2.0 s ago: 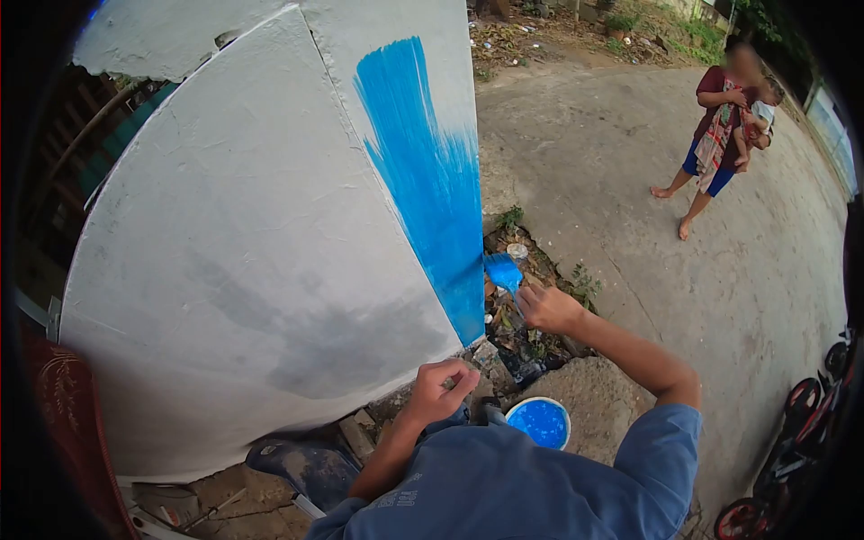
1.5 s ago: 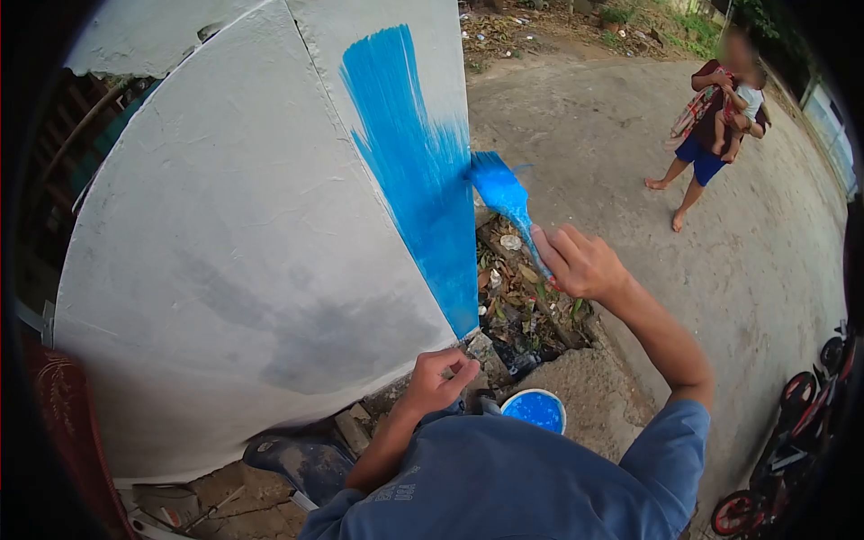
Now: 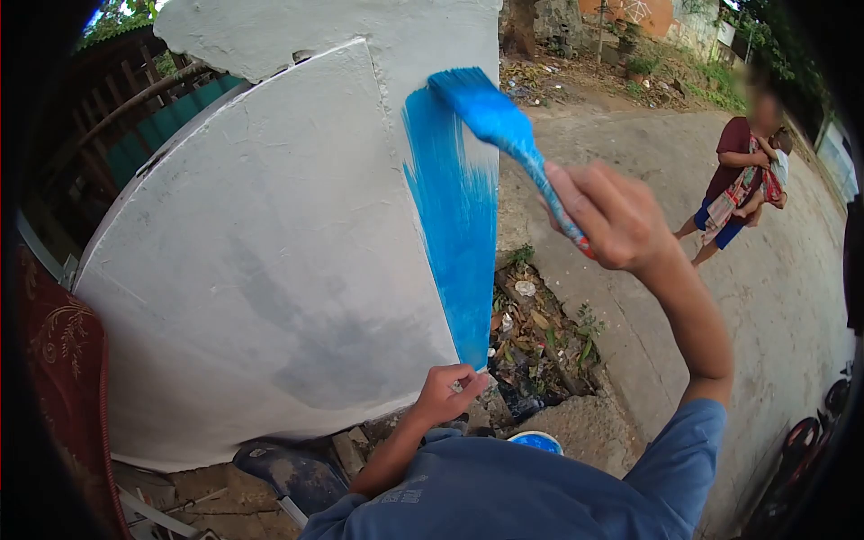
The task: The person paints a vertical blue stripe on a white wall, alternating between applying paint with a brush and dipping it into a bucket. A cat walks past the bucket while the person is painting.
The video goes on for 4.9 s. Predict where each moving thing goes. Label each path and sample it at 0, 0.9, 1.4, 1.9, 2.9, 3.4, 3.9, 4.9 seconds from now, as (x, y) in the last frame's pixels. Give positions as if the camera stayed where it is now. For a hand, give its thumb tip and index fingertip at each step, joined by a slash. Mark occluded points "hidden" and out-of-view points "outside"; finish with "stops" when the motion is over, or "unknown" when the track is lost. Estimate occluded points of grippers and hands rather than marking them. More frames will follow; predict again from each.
blue paint-covered paintbrush: (512, 139) (513, 205) (490, 116) (491, 303) (460, 161) (486, 307) (465, 235) (504, 317)
left hand: (482, 379)/(476, 389) (475, 387)/(471, 398) (477, 377)/(471, 389) (478, 387)/(472, 397) (470, 383)/(464, 393) (483, 392)/(475, 400) (470, 384)/(464, 393) (493, 399)/(484, 406)
right hand: (572, 212)/(557, 168) (561, 252)/(539, 223) (549, 186)/(530, 145) (525, 329)/(514, 309) (526, 228)/(502, 189) (525, 336)/(510, 315) (502, 270)/(493, 246) (543, 344)/(529, 325)

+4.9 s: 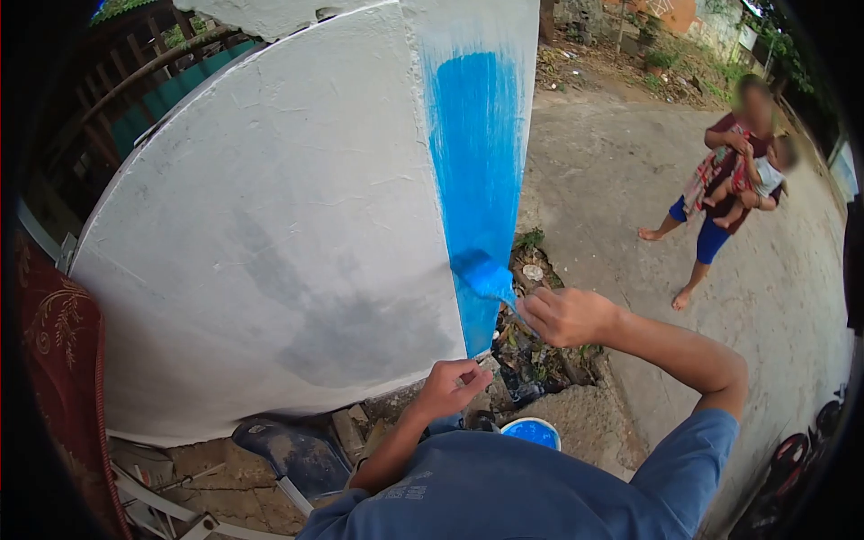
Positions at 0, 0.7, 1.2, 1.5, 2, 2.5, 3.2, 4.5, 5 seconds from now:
blue paint-covered paintbrush: (501, 288) (563, 131) (504, 191) (492, 193) (484, 230) (504, 158) (496, 289) (483, 305) (473, 280)
left hand: (486, 373)/(478, 381) (493, 370)/(488, 378) (481, 362)/(478, 373) (479, 355)/(474, 363) (479, 354)/(473, 360) (478, 357)/(472, 363) (481, 367)/(473, 374) (469, 368)/(462, 377) (465, 365)/(457, 374)
right hand: (539, 318)/(525, 297) (617, 222)/(600, 172) (536, 261)/(507, 228) (513, 287)/(494, 223) (492, 271)/(486, 285) (526, 199)/(511, 233) (503, 307)/(495, 329) (489, 319)/(487, 337) (483, 306)/(477, 327)

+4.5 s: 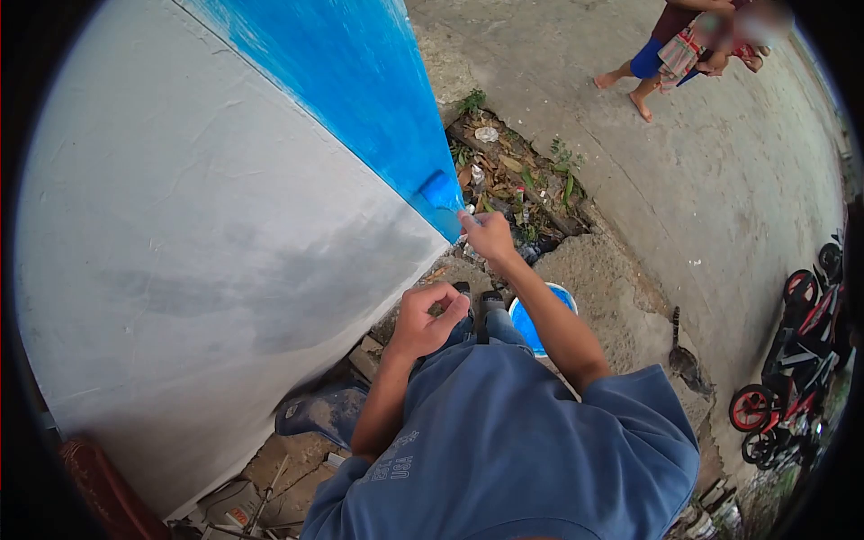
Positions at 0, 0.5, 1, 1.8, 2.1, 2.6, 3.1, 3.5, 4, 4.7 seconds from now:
blue paint-covered paintbrush: (450, 201) (427, 187) (456, 234) (407, 130) (408, 142) (442, 183) outside (445, 112) (462, 209) outside
left hand: (464, 299)/(459, 310) (456, 296)/(452, 308) (435, 303)/(433, 317) (434, 299)/(432, 307) (429, 307)/(429, 318) (436, 304)/(434, 316) (437, 293)/(435, 302) (436, 285)/(436, 298) unknown
right hand: (463, 217)/(468, 237) (452, 217)/(454, 244) (462, 247)/(466, 264) (443, 187)/(431, 230) (436, 187)/(432, 217) (458, 201)/(457, 227) (490, 27)/(461, 95) (473, 150)/(466, 185) (472, 219)/(472, 240) outside/(422, 59)

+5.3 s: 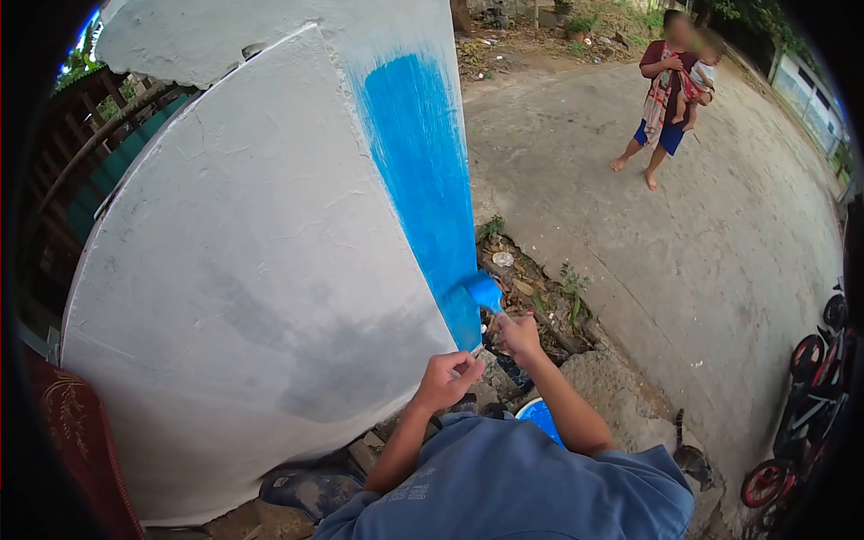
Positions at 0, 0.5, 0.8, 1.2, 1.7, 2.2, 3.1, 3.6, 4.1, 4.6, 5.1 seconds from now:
blue paint-covered paintbrush: (491, 298) (476, 207) (487, 93) (452, 206) (473, 252) (479, 79) (475, 296) (467, 206) (470, 295) (457, 297) (450, 208)
left hand: (479, 365)/(475, 376) (483, 370)/(478, 381) (488, 371)/(483, 382) (476, 360)/(471, 371) (482, 360)/(478, 371) (489, 362)/(483, 372) (490, 390)/(486, 400) (445, 382)/(443, 393) (429, 382)/(426, 391) (427, 374)/(425, 385) (447, 362)/(443, 371)
right hand: (497, 313)/(495, 330) (500, 233)/(495, 265) (524, 141)/(510, 182) (478, 238)/(473, 265) (489, 265)/(487, 287) (510, 119)/(498, 154) (481, 307)/(482, 323) (480, 241)/(465, 262) (476, 314)/(477, 333) (461, 309)/(469, 325) (474, 248)/(462, 279)

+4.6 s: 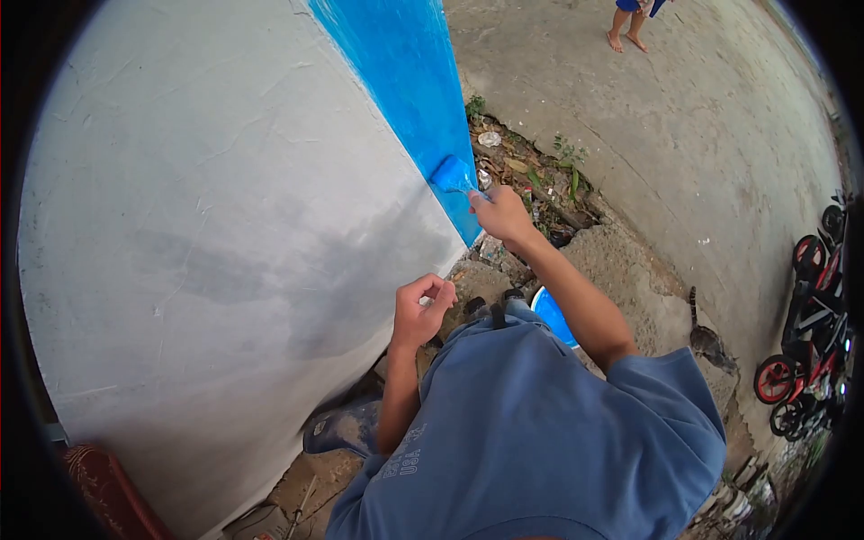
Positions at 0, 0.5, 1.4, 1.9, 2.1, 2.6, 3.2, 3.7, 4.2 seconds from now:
blue paint-covered paintbrush: (463, 182) (458, 50) (494, 194) (536, 245) (572, 273) (581, 294) (561, 305) (556, 296) (554, 295)
left hand: (450, 283)/(450, 297) (472, 263)/(468, 275) (487, 245)/(479, 259) (532, 250)/(519, 261) (547, 266)/(533, 273) (552, 274)/(544, 278) (561, 265)/(555, 270) (558, 267)/(552, 271) (554, 270)/(547, 271)
right hand: (472, 196)/(483, 212) (509, 100)/(494, 148) (507, 211)/(509, 230) (542, 266)/(547, 269) (574, 290)/(579, 291) (581, 298)/(583, 302) (562, 308)/(564, 311) (557, 298)/(559, 301) (556, 296)/(557, 301)

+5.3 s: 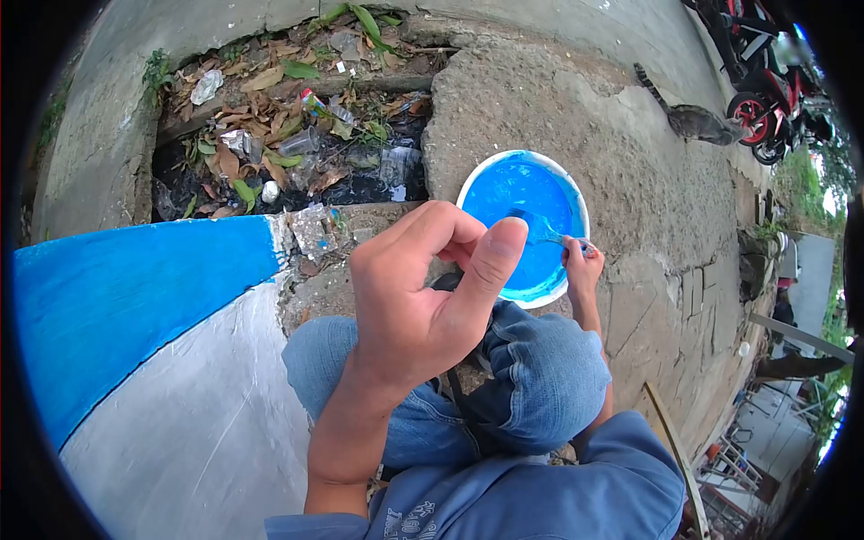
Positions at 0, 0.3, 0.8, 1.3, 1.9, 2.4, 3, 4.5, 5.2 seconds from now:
blue paint-covered paintbrush: (545, 232) (556, 228) (590, 212) (767, 65) hidden hidden hidden hidden hidden
left hand: (509, 227)/(486, 256) (523, 248)/(478, 269) (495, 245)/(471, 271) unknown
right hand: (565, 238)/(564, 248) (584, 242)/(578, 248) (601, 239)/(593, 247) (777, 114)/(778, 129) unknown

